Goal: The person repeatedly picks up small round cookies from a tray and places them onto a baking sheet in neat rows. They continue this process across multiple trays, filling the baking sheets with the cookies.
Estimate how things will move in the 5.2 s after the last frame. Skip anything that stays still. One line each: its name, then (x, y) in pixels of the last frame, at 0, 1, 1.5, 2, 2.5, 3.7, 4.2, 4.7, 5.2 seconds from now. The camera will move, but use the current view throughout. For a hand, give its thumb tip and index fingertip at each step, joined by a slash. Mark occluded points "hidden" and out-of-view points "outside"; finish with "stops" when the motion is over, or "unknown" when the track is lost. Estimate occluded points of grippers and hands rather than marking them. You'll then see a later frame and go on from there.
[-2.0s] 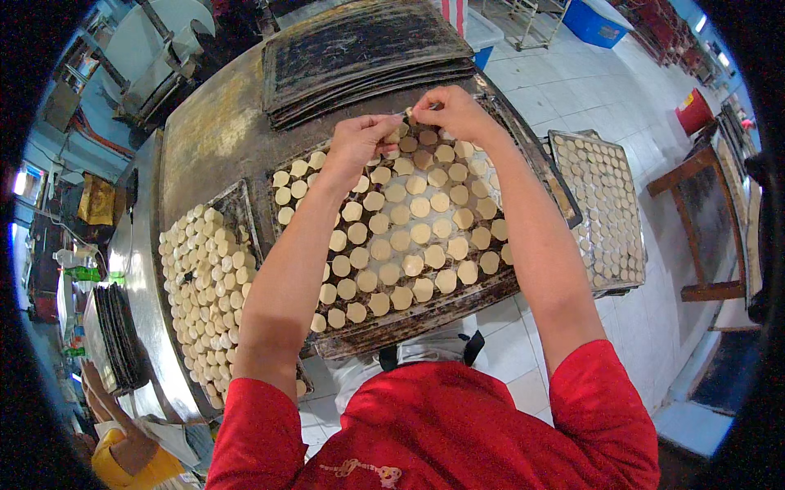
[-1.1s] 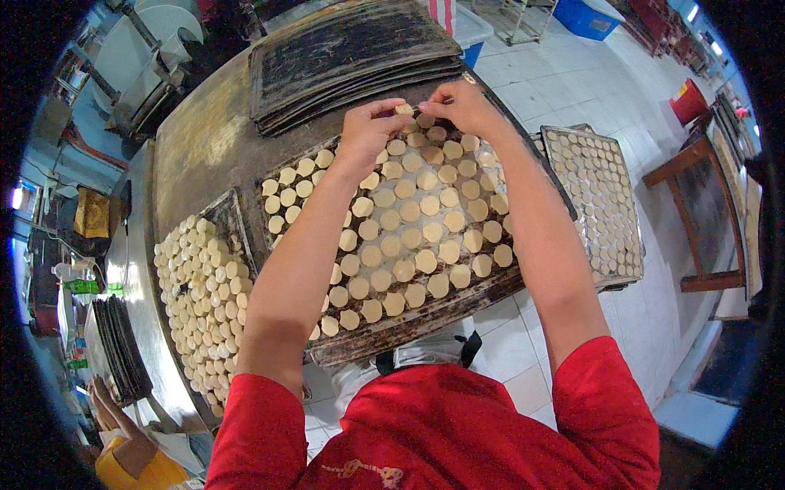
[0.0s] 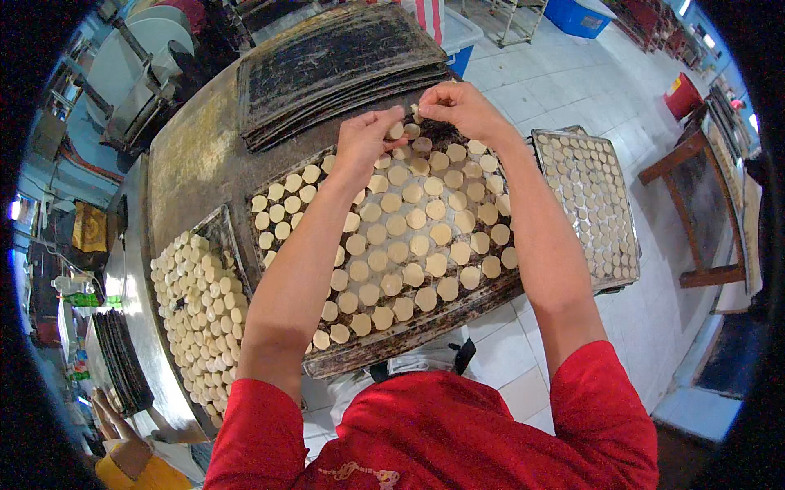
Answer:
small stack of dough rounds: (395, 130) (408, 115) (405, 113) (412, 109) (416, 110) (421, 123) (404, 128) (333, 299) hidden
left hand: (397, 113)/(403, 114) (415, 102)/(412, 107) (411, 117)/(407, 100) (417, 118)/(414, 103) (416, 109)/(415, 99) (422, 125)/(418, 127) (401, 123)/(396, 123) (320, 297)/(328, 278) (245, 325)/(237, 313)
right hand: (418, 111)/(421, 112) (425, 96)/(432, 108) (432, 111)/(446, 108) (422, 112)/(425, 113) (426, 110)/(428, 113) (438, 123)/(442, 123) (473, 119)/(482, 117) (441, 150)/(444, 148) (385, 187)/(394, 179)

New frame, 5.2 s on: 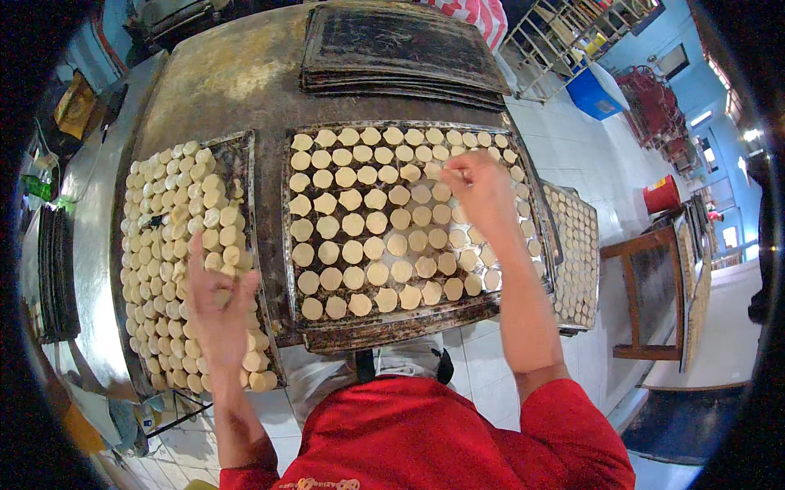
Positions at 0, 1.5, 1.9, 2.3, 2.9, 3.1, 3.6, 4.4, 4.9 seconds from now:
baking sheet filled with rows of dough rounds: (412, 214) (412, 214) (412, 214) (412, 214) (412, 214) (412, 214) (410, 228) (609, 249) (564, 259)
small stack of dough rounds: hidden hidden (356, 276) (363, 294) (296, 260) (274, 248) hidden hidden (297, 303)
left hand: (245, 272)/(236, 256) (335, 295)/(335, 290) (351, 290)/(352, 275) (367, 303)/(359, 295) (287, 260)/(287, 260) (267, 252)/(266, 254) (211, 244)/(215, 240) (310, 303)/(302, 305) (301, 312)/(295, 277)
right hand: (443, 181)/(451, 177) (413, 277)/(423, 270) (545, 254)/(548, 249) (546, 249)/(549, 255) (543, 244)/(552, 261) (541, 247)/(552, 266) (548, 297)/(530, 274) (614, 323)/(610, 312) (575, 324)/(581, 323)

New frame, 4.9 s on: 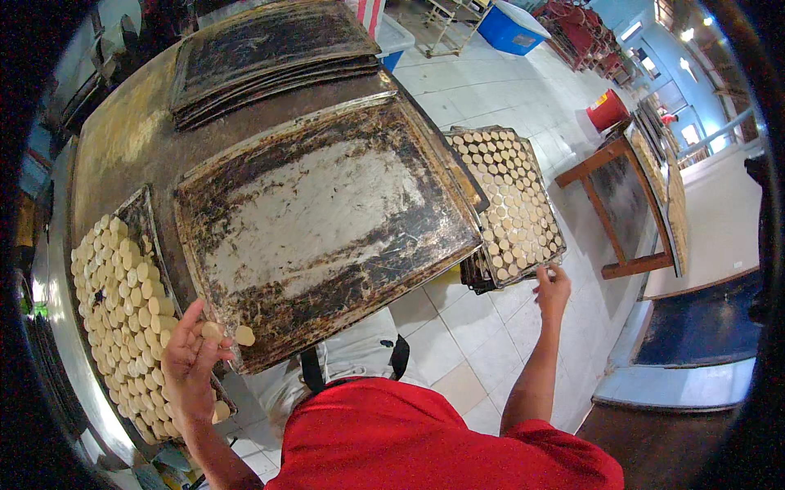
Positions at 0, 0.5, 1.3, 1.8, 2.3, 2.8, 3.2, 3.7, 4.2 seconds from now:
worn baking sheet with a bare silver centre: (325, 227) (325, 227) (321, 218) (312, 212) stops
small stack of dough rounds: (212, 332) (218, 339) (217, 349) (220, 347) (211, 346) (232, 342) (246, 335) hidden hidden
left hand: (216, 339)/(205, 308) (224, 349)/(209, 354) (222, 364)/(211, 342) (221, 363)/(214, 353) (212, 359)/(212, 355) (232, 356)/(230, 348) (246, 354)/(240, 344) (235, 293)/(232, 269) (258, 329)/(248, 307)
right hand: (535, 266)/(543, 262) (284, 364)/(265, 332) (306, 360)/(274, 312) (248, 311)/(242, 286) (257, 318)/(251, 306) (244, 347)/(244, 335) (260, 342)/(269, 333) (291, 314)/(291, 295) (294, 327)/(280, 304)

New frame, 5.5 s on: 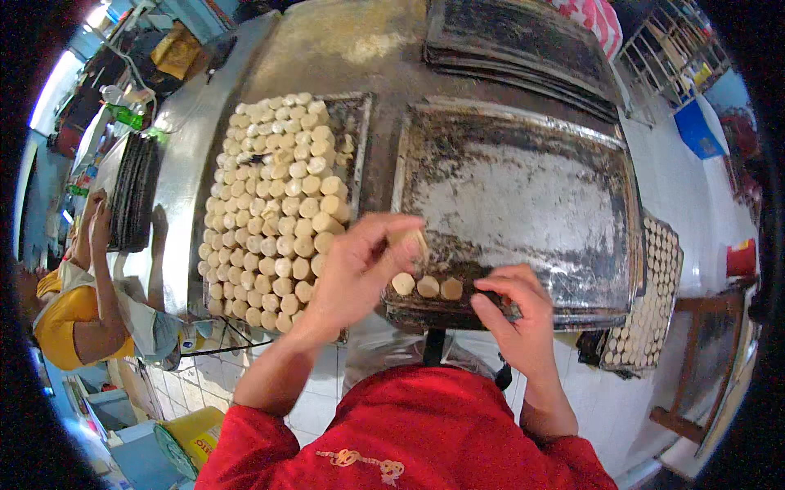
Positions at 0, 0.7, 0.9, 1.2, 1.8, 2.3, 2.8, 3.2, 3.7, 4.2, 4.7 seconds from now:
stack of dough rounds: (408, 243) (418, 297) (427, 291) (443, 294) (455, 298) (486, 295) (510, 297) (522, 298) (550, 293) (571, 293) (587, 297)
left hand: (409, 249)/(412, 220) (426, 314)/(430, 279) (434, 309)/(438, 275) (445, 310)/(452, 280) (461, 314)/(469, 282) (489, 311)/(500, 282) (510, 313)/(520, 287) (521, 312)/(532, 287) (547, 307)/(558, 282) (568, 306)/(578, 284) (585, 307)/(595, 287)
right hand: (475, 301)/(482, 284) (488, 298)/(496, 291) (491, 295)/(500, 282) (474, 308)/(486, 288) (505, 300)/(517, 300) (521, 307)/(534, 301) (534, 306)/(542, 302) (547, 310)/(552, 305) (573, 304)/(580, 302) (599, 300)/(604, 301) (614, 302)/(618, 302)

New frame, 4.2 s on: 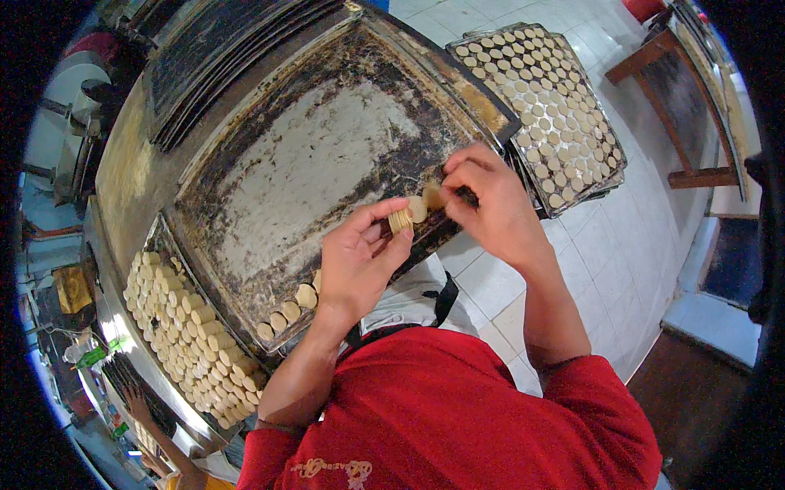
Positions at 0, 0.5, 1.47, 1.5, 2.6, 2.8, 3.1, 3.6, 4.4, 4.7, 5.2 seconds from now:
stack of dough rounds: (400, 219) (428, 204) (298, 292) (292, 298) (254, 313) (262, 309) (271, 302) (286, 287) (303, 260) hidden hidden
pale dough round: hidden hidden hidden hidden hidden hidden hidden hidden (306, 254) (344, 227) (345, 229)
left hand: (407, 235)/(404, 202) (433, 216)/(432, 184) (308, 305)/(293, 276) (301, 312)/(286, 284) (264, 326)/(259, 326) (272, 324)/(267, 323) (279, 318)/(275, 314) (291, 302)/(288, 300) (306, 278)/(298, 269) (293, 289)/(277, 271) (283, 302)/(269, 286)
right hand: (445, 196)/(453, 190) (471, 178)/(481, 171) (355, 243)/(356, 228) (327, 272)/(326, 257) (281, 296)/(278, 290) (273, 308)/(271, 302) (285, 298)/(284, 292) (298, 289)/(299, 280) (334, 253)/(339, 247) (366, 215)/(372, 205) (367, 206)/(376, 187)

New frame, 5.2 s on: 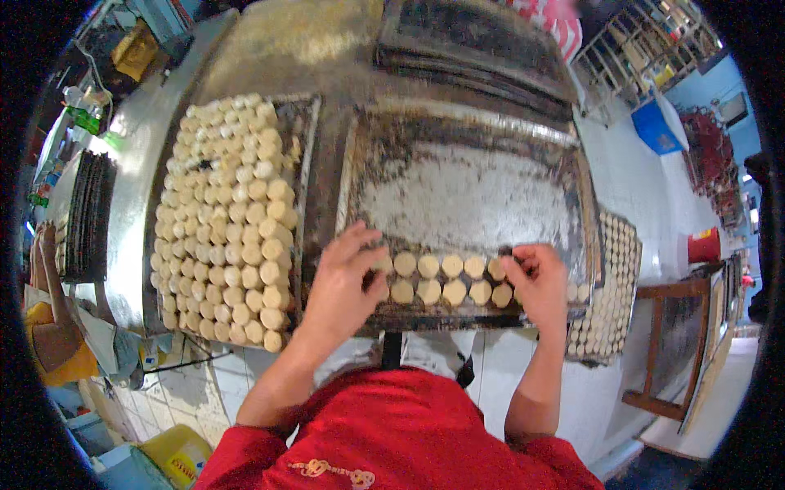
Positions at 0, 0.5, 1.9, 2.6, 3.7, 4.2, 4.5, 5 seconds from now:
stack of dough rounds: hidden hidden hidden (144, 279) (359, 316) (476, 266) (496, 264) (505, 260)
left hand: (379, 275)/(383, 252) (357, 276)/(356, 252) (168, 298)/(159, 268) (161, 281)/(143, 259) (369, 330)/(370, 296) (482, 285)/(488, 252) (501, 279)/(506, 252) (514, 275)/(517, 251)
right hand: (504, 263)/(518, 256) (506, 259)/(518, 249) (502, 257)/(514, 251) (505, 253)/(516, 246) (404, 319)/(407, 311) (527, 274)/(533, 267) (518, 280)/(525, 270) (543, 272)/(548, 270)

